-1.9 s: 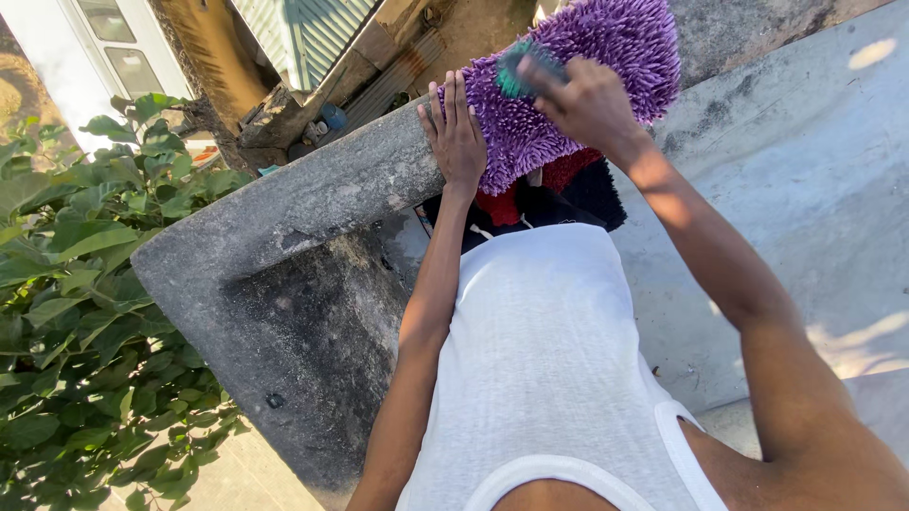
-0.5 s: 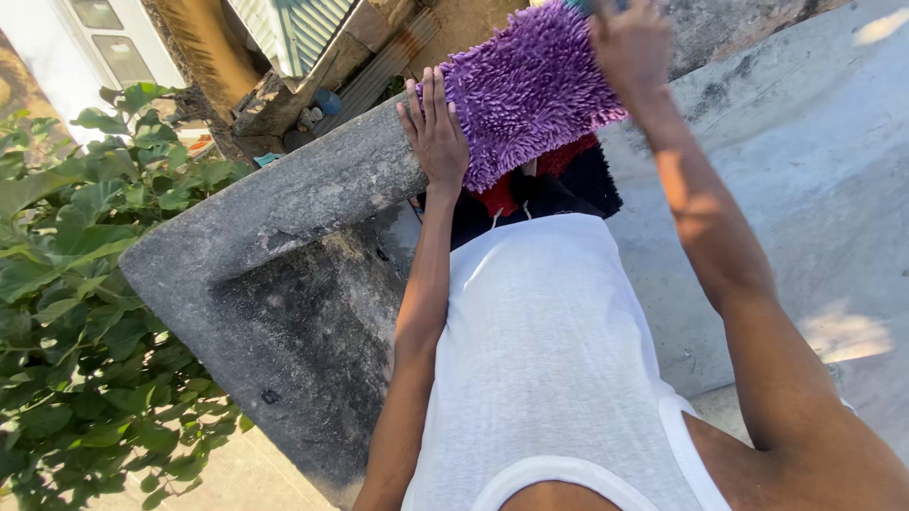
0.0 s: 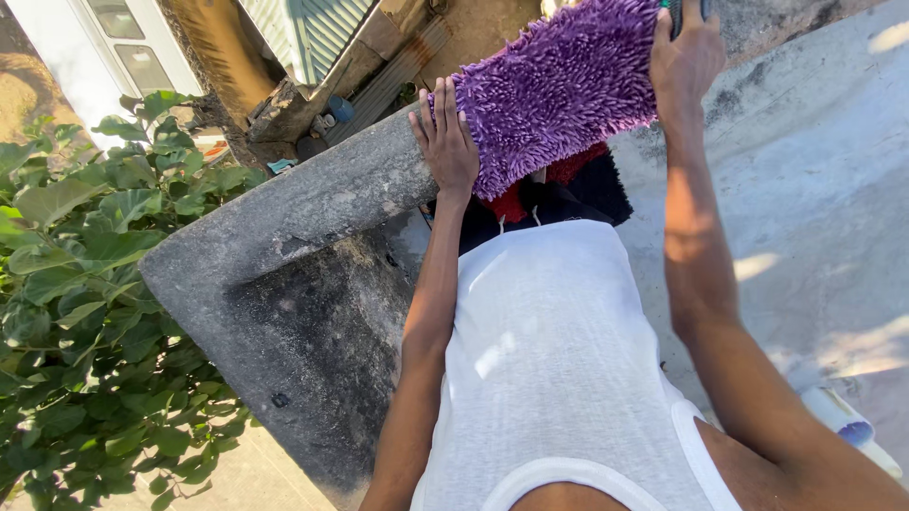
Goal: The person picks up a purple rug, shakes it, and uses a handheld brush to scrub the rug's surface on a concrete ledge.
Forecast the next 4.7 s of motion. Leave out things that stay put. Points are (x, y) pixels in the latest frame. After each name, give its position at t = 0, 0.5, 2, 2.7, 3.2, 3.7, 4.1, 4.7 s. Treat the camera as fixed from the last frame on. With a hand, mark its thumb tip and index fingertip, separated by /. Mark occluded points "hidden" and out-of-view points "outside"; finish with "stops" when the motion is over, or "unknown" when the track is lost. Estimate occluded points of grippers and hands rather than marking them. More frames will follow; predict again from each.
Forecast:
scrub brush with green bristles: (682, 10) (612, 28) (509, 92) (482, 170) (481, 180) (503, 114) (507, 66) (526, 85)
left hand: (464, 113)/(449, 82) (469, 119)/(454, 89) (508, 127)/(505, 94) (470, 199)/(488, 168) (470, 208)/(494, 179) (473, 159)/(503, 117) (489, 109)/(500, 64) (503, 128)/(515, 78)
right hand: (647, 22)/outside (595, 48)/outside (573, 64)/(571, 62) stops

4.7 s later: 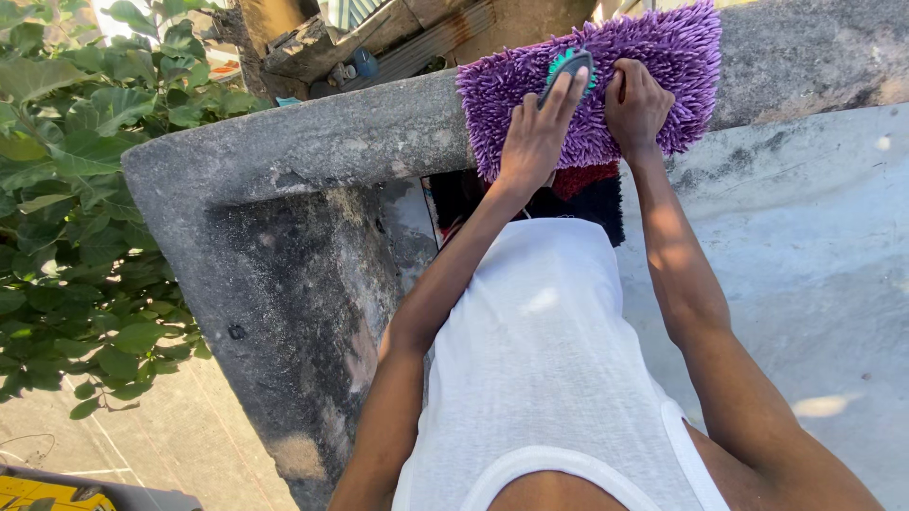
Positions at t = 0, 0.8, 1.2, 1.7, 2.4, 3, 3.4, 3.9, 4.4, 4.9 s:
purple shaggy rug: (591, 91) (585, 101) (597, 96) (596, 95) (596, 99) (592, 102) (584, 105) (599, 107) (611, 91) (618, 88)
scrub brush with green bristles: (567, 78) (441, 86) (571, 141) (576, 74) (693, 28) (724, 68) (705, 92) (699, 98) (638, 116) (673, 108)
left hand: (531, 116)/(559, 67) (461, 129)/(453, 68) (548, 153)/(571, 115) (521, 82)/(515, 46) (522, 80)/(519, 45) (527, 80)/(524, 47) (528, 79)/(527, 45) (531, 81)/(529, 48) (584, 108)/(591, 65) (609, 123)/(620, 77)
right hand: (618, 71)/(618, 69) (619, 71)/(619, 70) (572, 128)/(586, 105) (566, 116)/(591, 56) (657, 40)/(668, 16) (691, 81)/(715, 58) (667, 108)/(686, 74) (669, 137)/(695, 112) (643, 136)/(661, 106) (670, 127)/(682, 96)

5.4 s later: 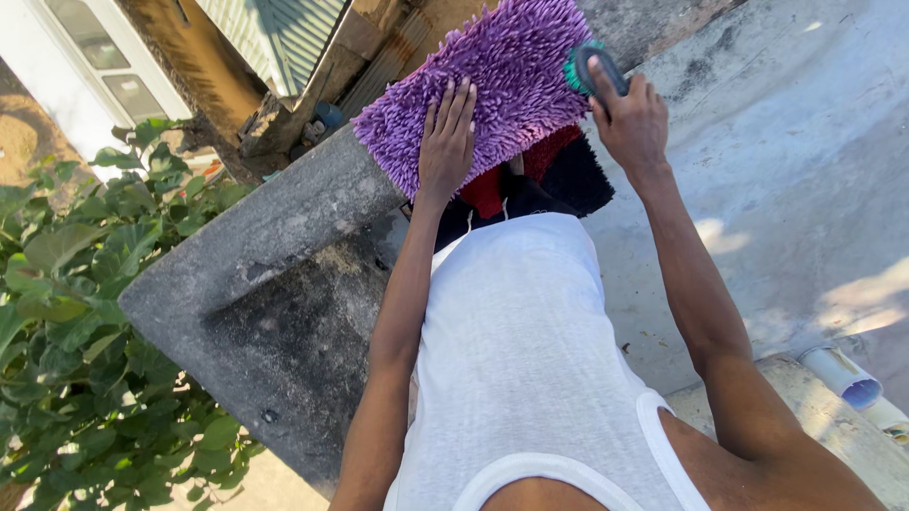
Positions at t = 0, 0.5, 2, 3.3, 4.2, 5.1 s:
purple shaggy rug: (476, 94) (483, 116) (454, 128) (424, 112) (440, 121) (428, 120)
scrub brush with green bristles: (595, 74) (624, 50) (536, 85) (543, 12) (545, 55) (487, 72)
left hand: (467, 125)/(470, 90) (395, 138)/(383, 105) (386, 178)/(348, 164) (324, 135)/(306, 132) (373, 188)/(360, 179) (365, 174)/(363, 159)
right hand: (587, 104)/(581, 69) (601, 81)/(617, 39) (536, 128)/(548, 93) (538, 11)/outside (547, 85)/(561, 54) (485, 110)/(503, 55)

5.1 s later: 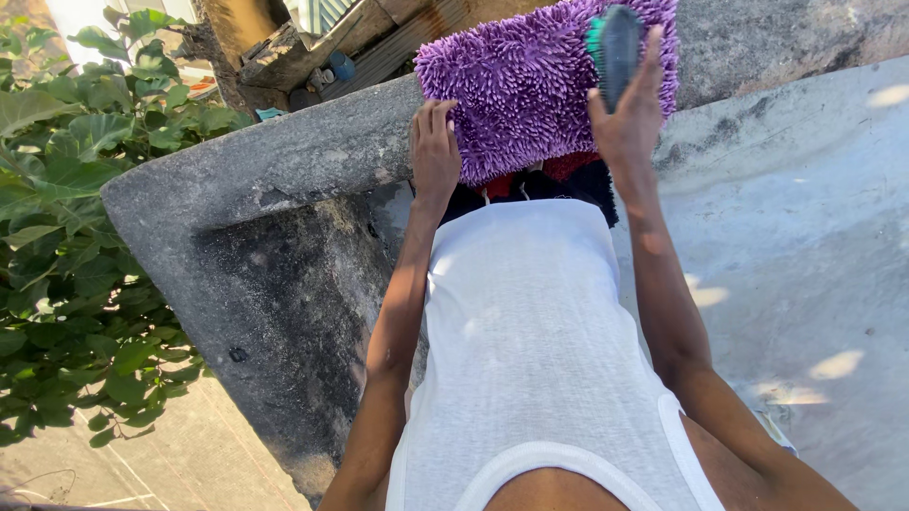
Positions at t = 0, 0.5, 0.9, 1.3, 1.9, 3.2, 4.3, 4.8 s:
purple shaggy rug: (540, 85) (546, 96) (544, 98) (535, 102) (535, 102) (540, 108) (567, 95) (549, 96)
scrub brush with green bristles: (615, 54) (640, 29) (620, 30) (487, 94) (444, 85) (538, 107) (773, 101) (675, 70)
left hand: (450, 122)/(453, 107) (489, 95)/(469, 58) (481, 108)/(464, 71) (391, 151)/(391, 123) (396, 143)/(402, 117) (427, 96)/(436, 76) (505, 87)/(507, 49) (499, 89)/(497, 53)
right hand: (594, 93)/(644, 40) (615, 31)/(631, 19) (599, 43)/outside (487, 132)/(484, 82) (454, 122)/(441, 81) (547, 134)/(530, 113) (726, 105)/(742, 76) (645, 82)/(663, 47)

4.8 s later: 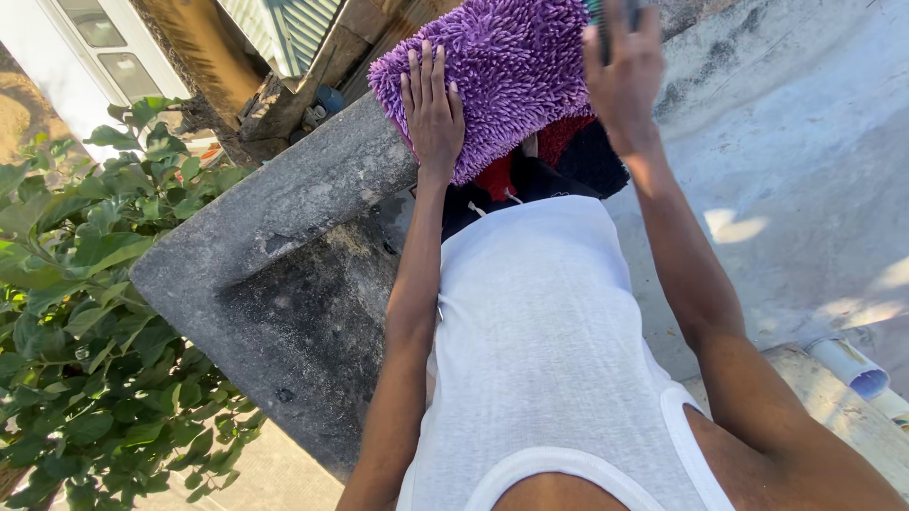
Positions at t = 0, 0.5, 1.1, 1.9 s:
scrub brush with green bristles: (614, 17) (528, 29) (561, 18) (493, 23)
left hand: (449, 84)/(438, 50) (441, 92)/(421, 56) (437, 97)/(420, 63) (429, 132)/(410, 101)
right hand: (589, 37)/outside (554, 61)/(539, 32) (566, 54)/(548, 26) (501, 67)/(499, 21)

